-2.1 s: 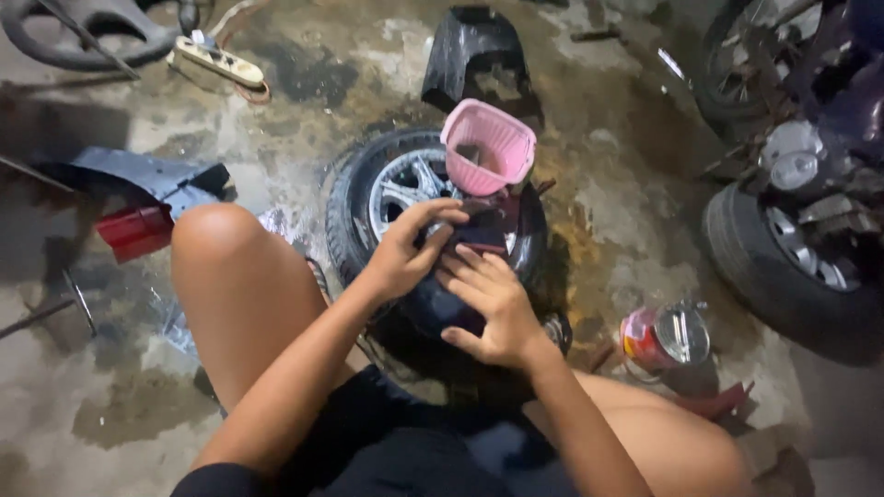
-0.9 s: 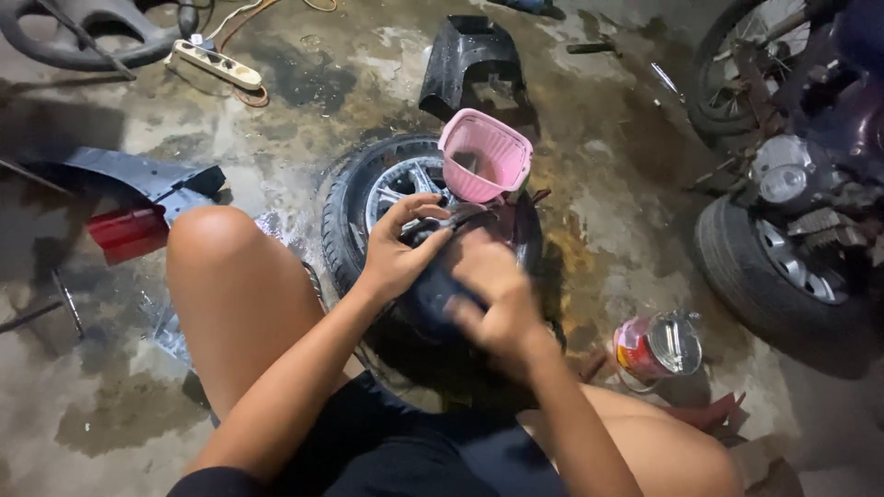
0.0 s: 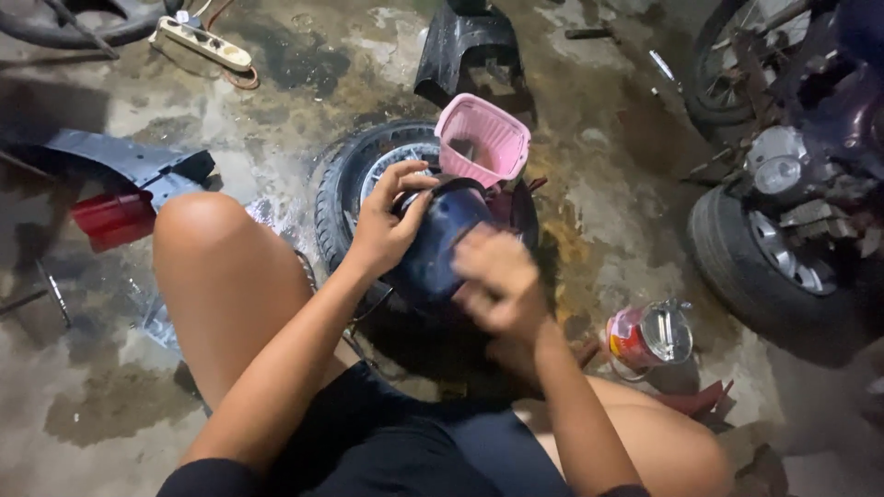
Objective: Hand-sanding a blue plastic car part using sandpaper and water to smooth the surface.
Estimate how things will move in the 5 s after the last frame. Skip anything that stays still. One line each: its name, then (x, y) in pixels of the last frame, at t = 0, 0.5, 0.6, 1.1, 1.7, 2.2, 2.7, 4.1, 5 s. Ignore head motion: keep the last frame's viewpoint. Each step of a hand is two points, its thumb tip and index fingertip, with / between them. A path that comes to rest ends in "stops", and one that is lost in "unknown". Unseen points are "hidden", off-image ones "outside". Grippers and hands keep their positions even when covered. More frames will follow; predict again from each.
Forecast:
dark blue rounded plastic housing: (442, 246) (437, 239) (439, 246) (432, 243) (421, 239) (428, 247) (433, 246) (441, 255) (426, 268)
small reddish-brown sandpaper piece: (477, 237) (449, 253) (475, 210) (463, 202) (461, 208) (459, 212) (465, 214) (476, 214) (455, 254)
left hand: (427, 194)/(425, 166) (426, 189)/(428, 160) (424, 189)/(426, 160) (414, 185)/(417, 156) (407, 176)/(407, 148) (418, 183)/(424, 150) (426, 188)/(436, 159) (432, 197)/(445, 173) (431, 207)/(444, 184)
right hand: (455, 289)/(453, 263) (427, 301)/(427, 279) (456, 261)/(461, 226) (461, 249)/(453, 216) (427, 269)/(420, 251) (470, 232)/(453, 228) (459, 253)/(457, 232) (459, 279)/(465, 234) (427, 319)/(423, 285)

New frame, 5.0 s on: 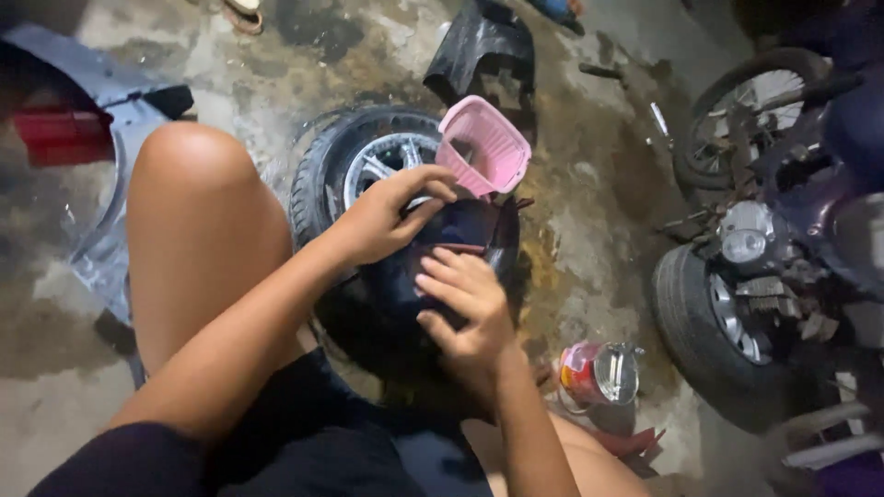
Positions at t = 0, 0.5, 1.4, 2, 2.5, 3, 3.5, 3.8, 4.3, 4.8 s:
dark blue rounded plastic housing: (421, 262) (436, 256) (441, 269) (438, 269) (434, 266) (428, 241) (429, 257) (426, 265) (427, 258) (429, 255)
small reddish-brown sandpaper piece: (453, 254) (456, 245) (485, 229) hidden hidden (458, 202) hidden hidden hidden hidden
left hand: (439, 200)/(457, 179) (439, 203)/(457, 176) (453, 223)/(470, 202) (456, 223)/(475, 206) (442, 204)/(458, 180) (409, 180)/(411, 179) (402, 220)/(422, 198) (406, 228)/(422, 211) (404, 212)/(413, 197) (406, 204)/(410, 191)
right hand: (412, 316)/(414, 280) (428, 315)/(431, 268) (478, 276)/(474, 242) (464, 288)/(461, 250) (457, 280)/(462, 234) (435, 262)/(449, 217) (422, 289)/(437, 231) (436, 265)/(427, 248) (468, 241)/(447, 223) (465, 238)/(453, 221)

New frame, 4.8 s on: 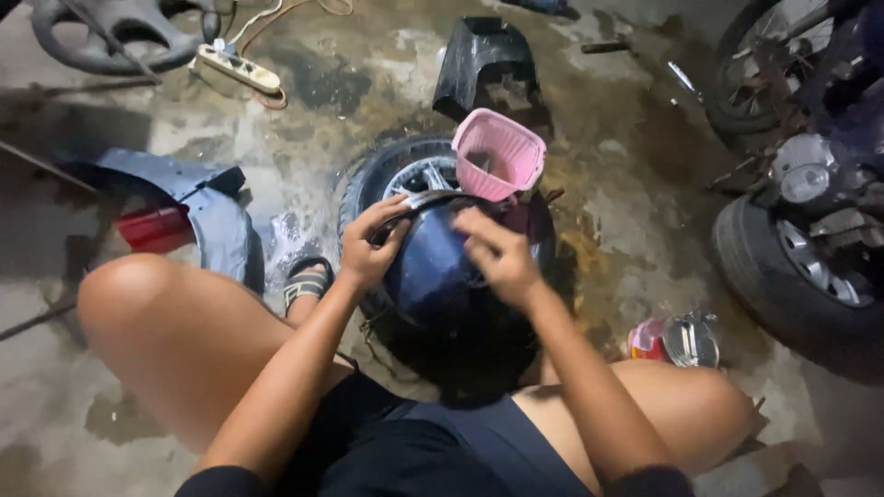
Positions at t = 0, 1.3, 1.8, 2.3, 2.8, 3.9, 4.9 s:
dark blue rounded plastic housing: (438, 265) (433, 260) (432, 265) (431, 262) (435, 261) (429, 250) (430, 247)
small reddish-brown sandpaper piece: hidden (461, 210) hidden hidden hidden (444, 234) (458, 212)
left hand: (408, 222)/(409, 209) (406, 207)/(409, 207) (408, 207)/(411, 205) (409, 201)/(411, 202) (412, 203)/(413, 203) (405, 195)/(404, 195) (402, 192)/(403, 189)
right hand: (467, 243)/(454, 229) (470, 246)/(452, 218) (450, 268)/(443, 229) (440, 284)/(430, 242) (427, 307)/(417, 256) (427, 294)/(426, 248) (452, 262)/(449, 219)

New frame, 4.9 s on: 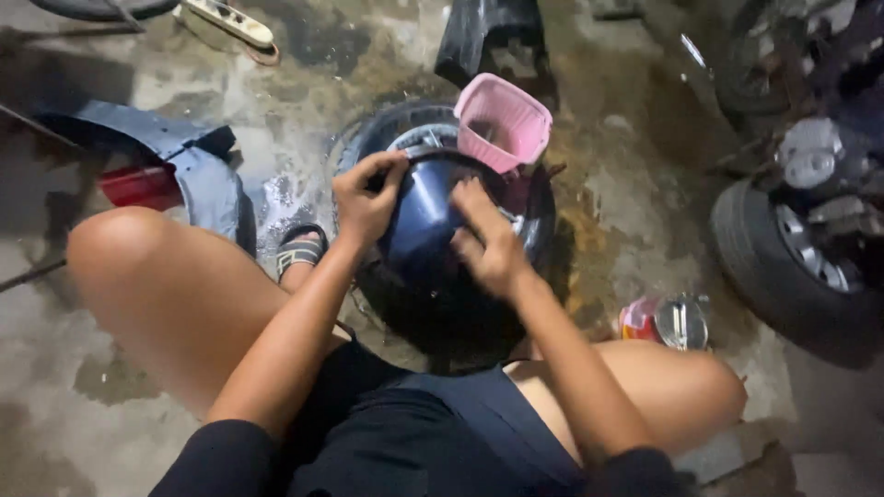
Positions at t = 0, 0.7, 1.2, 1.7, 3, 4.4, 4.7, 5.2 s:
small reddish-brown sandpaper piece: (463, 185) (447, 190) (471, 173) (452, 188) (481, 183) (476, 177) (467, 174) (478, 205)
right hand: (454, 238)/(453, 193) (427, 258)/(431, 198) (474, 209)/(466, 178) (425, 250)/(436, 191) (458, 197)/(471, 177) (464, 219)/(469, 181) (446, 235)/(459, 182) (450, 230)/(474, 220)

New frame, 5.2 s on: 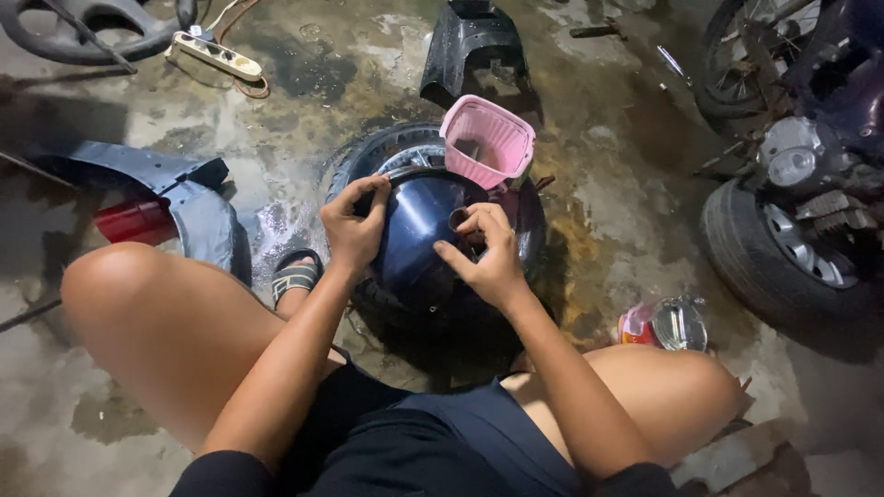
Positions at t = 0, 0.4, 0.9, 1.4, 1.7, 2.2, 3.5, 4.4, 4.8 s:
left hand: (384, 185)/(384, 184) (384, 183)/(386, 182) (384, 184)/(384, 181) (383, 181)/(385, 181) (387, 186)/(389, 183) (389, 186)/(391, 183) (391, 190)/(391, 188) (384, 194)/(400, 192) (392, 195)/(403, 194)
right hand: (437, 249)/(461, 237) (452, 242)/(448, 215) (453, 243)/(445, 220) (447, 242)/(438, 221) (451, 230)/(460, 224) (472, 252)/(458, 202) (395, 296)/(415, 213) (436, 233)/(437, 196) (410, 301)/(408, 231)

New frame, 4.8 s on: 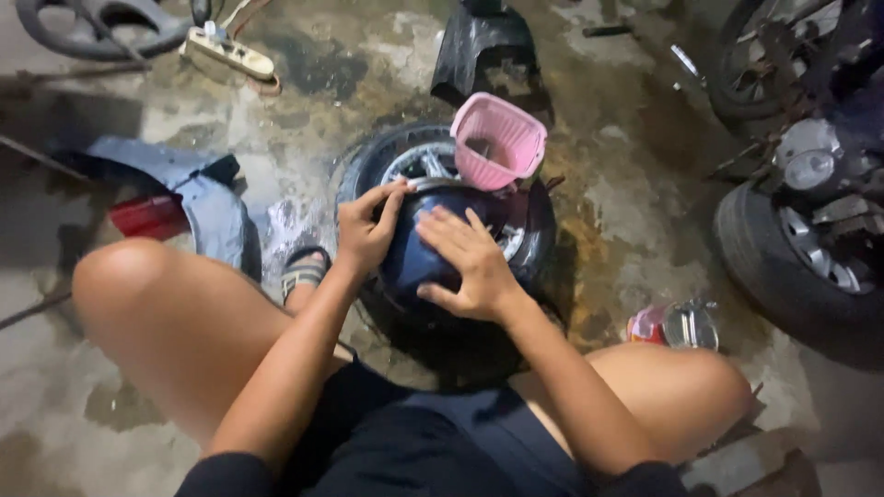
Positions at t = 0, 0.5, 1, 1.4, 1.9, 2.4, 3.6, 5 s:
right hand: (415, 298)/(414, 228) (418, 303)/(412, 230) (421, 304)/(419, 228) (437, 259)/(439, 199) (444, 252)/(442, 202) (440, 266)/(436, 213) (441, 250)/(436, 202) (397, 266)/(415, 213)

